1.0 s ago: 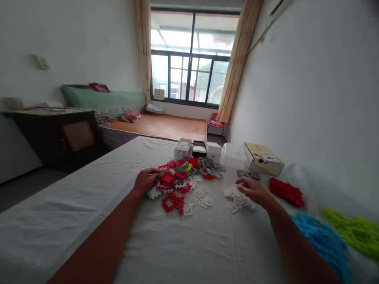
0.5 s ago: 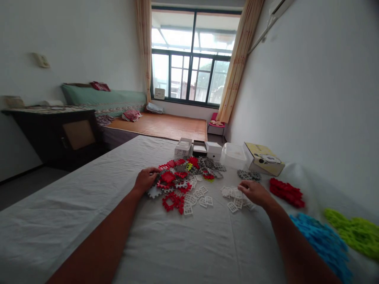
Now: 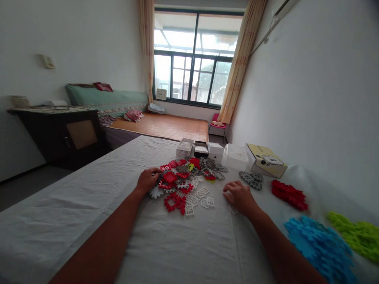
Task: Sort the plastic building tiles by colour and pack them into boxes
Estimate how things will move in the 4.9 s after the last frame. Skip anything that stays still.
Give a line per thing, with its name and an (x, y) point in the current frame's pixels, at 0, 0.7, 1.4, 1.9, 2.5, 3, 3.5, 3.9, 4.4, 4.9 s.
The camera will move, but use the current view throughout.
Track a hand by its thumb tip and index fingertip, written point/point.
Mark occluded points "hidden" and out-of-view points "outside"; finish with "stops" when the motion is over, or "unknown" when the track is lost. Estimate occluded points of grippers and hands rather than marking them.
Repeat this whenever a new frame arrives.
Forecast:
white lattice tile: (204, 204) (204, 204) (204, 204) (204, 204) (208, 211) (208, 211) (208, 211) (208, 211) (208, 211) (210, 202)
white lattice tile: (200, 195) (200, 195) (200, 195) (200, 195) (200, 195) (200, 195) (200, 195) (204, 199) (227, 190) hidden
right hand: (224, 194)/(223, 194) (215, 201)/(210, 205) (229, 185)/(226, 186) (202, 205)/(197, 201) (226, 188)/(223, 182) (207, 200)/(203, 197) (212, 195)/(207, 189) (201, 205)/(202, 205) (223, 189)/(220, 187) (216, 203)/(208, 201)

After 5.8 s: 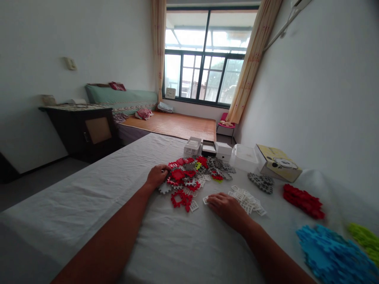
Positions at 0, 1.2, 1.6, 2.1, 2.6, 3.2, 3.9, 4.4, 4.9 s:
white window tile: (207, 200) (212, 203) (211, 203) (229, 194) hidden hidden hidden hidden hidden
white lattice tile: (194, 206) (194, 206) (194, 206) (194, 206) (203, 207) (230, 193) hidden hidden hidden
small red gear tile: hidden hidden hidden hidden hidden hidden (205, 196) (224, 177) (297, 191)
left hand: (167, 171)/(171, 170) (166, 171)/(171, 170) (166, 171)/(171, 170) (166, 171)/(171, 170) (166, 171)/(171, 170) (167, 169)/(171, 168) (178, 170)/(180, 171) stops
right hand: (211, 204)/(207, 203) (227, 189)/(223, 187) (211, 204)/(209, 198) (233, 189)/(229, 186) (201, 217)/(199, 211) (232, 191)/(226, 185) (211, 203)/(202, 184) (229, 183)/(226, 175) (304, 190)/(306, 193)

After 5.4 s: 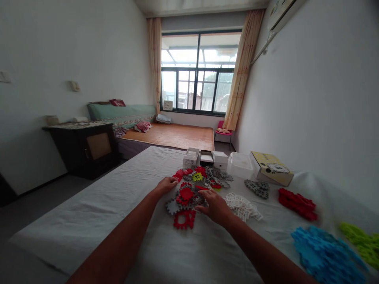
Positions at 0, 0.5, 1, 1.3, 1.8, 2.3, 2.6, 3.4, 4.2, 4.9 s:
small grey gear tile: (198, 201) (198, 198) (203, 195) (258, 186) hidden hidden hidden hidden hidden hidden
red gear tile: (202, 189) (202, 189) (202, 189) (202, 189) (202, 189) (199, 190) (199, 198) (199, 198) (198, 196) (289, 186)
right hand: (198, 208)/(197, 195) (199, 203)/(196, 200) (206, 197)/(203, 195) (258, 186)/(257, 184) (213, 188)/(211, 182) (202, 194)/(199, 186) (204, 197)/(198, 190) (228, 180)/(225, 177) (201, 202)/(198, 197) (289, 183)/(289, 184)

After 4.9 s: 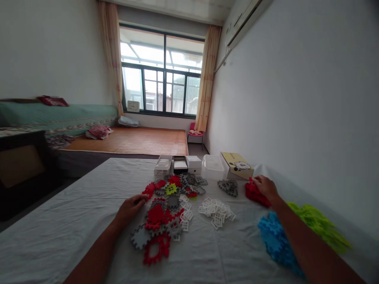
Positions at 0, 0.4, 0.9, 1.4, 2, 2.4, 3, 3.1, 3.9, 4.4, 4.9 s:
grey gear tile: (173, 201) (173, 201) (172, 202) (225, 184) hidden hidden hidden hidden hidden hidden hidden
solid red gear tile: (156, 215) (156, 215) (156, 215) (156, 215) (156, 217) (165, 212) (170, 212) (170, 212) (177, 213) stops
grey gear tile: hidden hidden hidden hidden hidden hidden (166, 206) (163, 207) (225, 184) hidden hidden
small grey gear tile: hidden hidden hidden hidden hidden hidden hidden hidden (159, 202) (159, 207) (179, 193)
right hand: (252, 180)/(252, 180) (226, 185)/(224, 184) (174, 209)/(170, 198) (226, 182)/(226, 180) (156, 232)/(153, 210) (167, 215)/(164, 214) (165, 212)/(163, 201) (162, 216)/(162, 200) (227, 179)/(229, 177) (157, 209)/(158, 204) (179, 194)/(177, 193)

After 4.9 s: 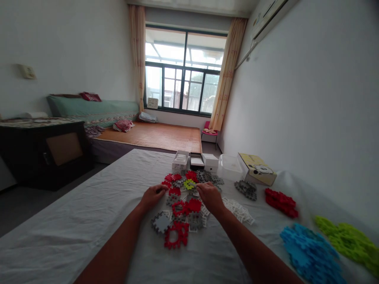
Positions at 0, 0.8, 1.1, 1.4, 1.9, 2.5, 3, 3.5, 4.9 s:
small lime green gear tile: (189, 184) (189, 184) (189, 184) (188, 188) (306, 206) hidden hidden hidden hidden
solid red gear tile: (194, 205) (194, 205) (194, 205) (194, 205) (194, 205) (194, 205) (189, 205) (174, 212) (174, 212)
lime green ring gear tile: hidden hidden hidden hidden hidden (209, 193) (209, 193) (208, 193) (201, 196)
right hand: (197, 188)/(195, 187) (216, 184)/(214, 181) (188, 189)/(189, 182) (189, 194)/(187, 186) (303, 212)/(305, 205) (292, 211)/(290, 204) (189, 215)/(191, 203) (210, 175)/(213, 175) (224, 185)/(222, 185)

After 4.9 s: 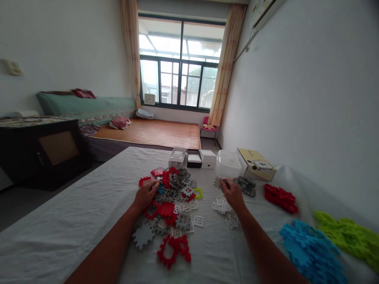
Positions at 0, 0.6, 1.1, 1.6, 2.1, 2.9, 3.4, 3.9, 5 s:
grey ring gear tile: hidden hidden hidden hidden hidden (192, 203) (216, 183) (230, 184) hidden
left hand: (159, 184)/(162, 183) (159, 185)/(161, 184) (159, 186)/(163, 185) (160, 188)/(163, 187) (159, 187)/(163, 186) (173, 203)/(173, 196) (177, 198)/(179, 195) (177, 203)/(180, 201) (174, 201)/(179, 201)
right hand: (221, 183)/(219, 182) (220, 183)/(217, 180) (191, 205)/(187, 198) (199, 196)/(195, 193) (234, 180)/(235, 173) (193, 201)/(191, 195) (220, 181)/(219, 180) (235, 178)/(235, 173) (236, 179)/(238, 179)

